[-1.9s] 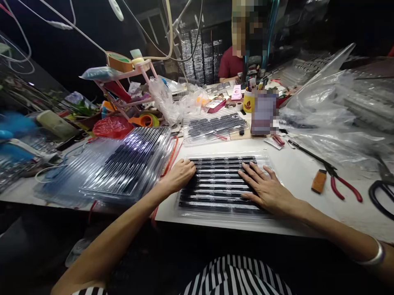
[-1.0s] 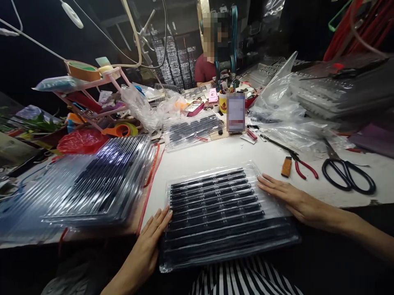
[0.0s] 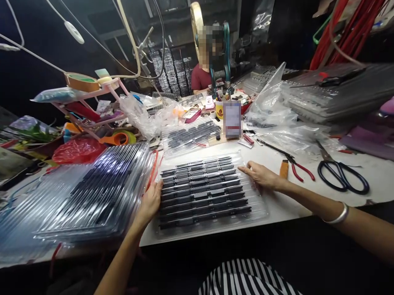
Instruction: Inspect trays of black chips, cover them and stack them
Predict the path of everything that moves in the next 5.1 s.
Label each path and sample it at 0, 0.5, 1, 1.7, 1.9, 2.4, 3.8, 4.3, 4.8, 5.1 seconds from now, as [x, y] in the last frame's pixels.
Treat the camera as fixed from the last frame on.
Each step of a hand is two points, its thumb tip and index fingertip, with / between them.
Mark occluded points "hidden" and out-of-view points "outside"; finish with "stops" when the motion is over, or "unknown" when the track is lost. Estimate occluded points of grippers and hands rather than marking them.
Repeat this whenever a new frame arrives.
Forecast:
left hand: [161, 180]/[164, 189] [187, 189]/[182, 175] [187, 188]/[183, 174] [173, 193]/[173, 182] [176, 192]/[174, 183] [162, 169]/[162, 167] [186, 197]/[185, 180] [190, 200]/[191, 183] [191, 202]/[191, 184] [185, 196]/[184, 181]
right hand: [239, 165]/[247, 173] [225, 184]/[224, 172] [206, 196]/[202, 174] [223, 186]/[220, 169] [223, 187]/[221, 169] [223, 186]/[220, 169] [226, 205]/[219, 182] [230, 202]/[222, 184] [232, 198]/[222, 186] [236, 196]/[226, 187]

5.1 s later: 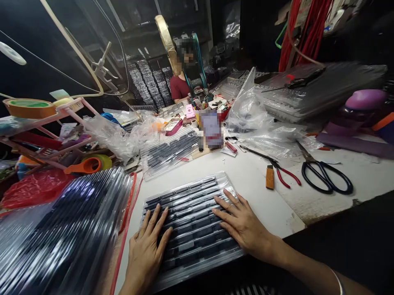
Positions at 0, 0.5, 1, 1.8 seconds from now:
covered clear tray of black chips: [191, 227] [192, 229] [254, 278] outside
left hand: [167, 228]/[166, 209] [149, 225]/[147, 212] [197, 216]/[202, 201] outside/[323, 286]
right hand: [223, 222]/[212, 210] [230, 217]/[218, 203] outside/[327, 262] outside/[375, 266]

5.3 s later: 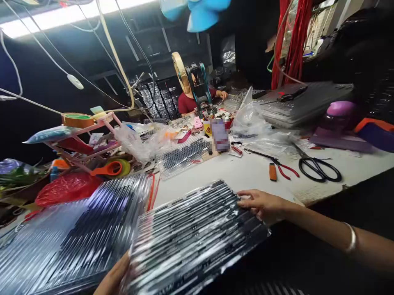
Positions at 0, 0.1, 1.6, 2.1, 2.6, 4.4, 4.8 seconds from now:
clear tray of black chip strips: [194, 239] [205, 220] [211, 209] [213, 205] [213, 205] [219, 225] [213, 215]
clear ribbed plastic tray cover: [192, 234] [203, 217] [93, 231] stops
left hand: [144, 240]/[148, 234] [158, 226]/[162, 223] unknown
right hand: [235, 200]/[232, 198] [243, 189]/[239, 185] [252, 192]/[245, 183] [253, 193]/[248, 182] [255, 191]/[247, 181] [255, 187]/[245, 193] [260, 193]/[262, 181]

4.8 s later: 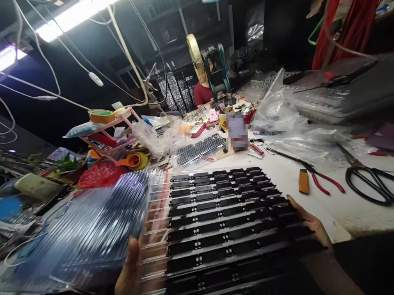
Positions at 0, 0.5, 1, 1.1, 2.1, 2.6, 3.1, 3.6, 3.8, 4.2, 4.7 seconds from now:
clear tray of black chip strips: [222, 228] [228, 222] [227, 229] [228, 228] [219, 228] [225, 221] [226, 220] [225, 216] [223, 215] [222, 220] [220, 219]
left hand: [133, 241]/[148, 214] [159, 233]/[169, 213] [163, 232]/[167, 213] [162, 232]/[166, 214] [168, 239]/[165, 215] [171, 236]/[168, 211] [165, 229]/[167, 209] [168, 223]/[172, 209] [168, 224]/[170, 209] [170, 228]/[170, 211] [163, 231]/[171, 215]
right hand: [284, 211]/[287, 196] [275, 201]/[268, 194] [273, 224]/[272, 203] [272, 220]/[273, 201] [266, 191]/[255, 184] [268, 190]/[249, 194] [267, 202]/[265, 197] [260, 198]/[251, 193] [261, 199]/[251, 196] [265, 199]/[253, 192] [263, 195]/[247, 194]

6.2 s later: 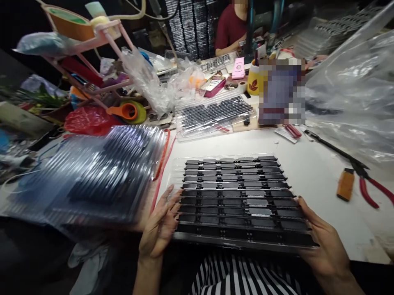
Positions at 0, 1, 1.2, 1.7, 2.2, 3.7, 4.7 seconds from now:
clear tray of black chip strips: [235, 198] [225, 193] [227, 193] [228, 198] [230, 196] [228, 190] [228, 187]
left hand: [168, 202]/[171, 185] [164, 202]/[166, 184] [165, 204]/[166, 184] [169, 213]/[169, 186] [169, 212]/[169, 185] [169, 208]/[169, 186] [166, 216]/[171, 188]
right hand: [292, 202]/[290, 195] [288, 194]/[272, 186] [288, 195]/[274, 187] [289, 200]/[293, 195] [294, 201]/[287, 190] [294, 197]/[282, 189] [292, 199]/[283, 188]

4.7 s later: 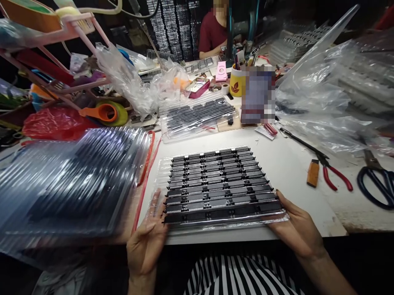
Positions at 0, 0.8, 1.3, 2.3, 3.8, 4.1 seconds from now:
left hand: [152, 222]/[157, 192] [156, 223]/[159, 192] [154, 222]/[157, 192] [158, 218]/[155, 193] [157, 215]/[160, 198] [157, 215]/[162, 197]

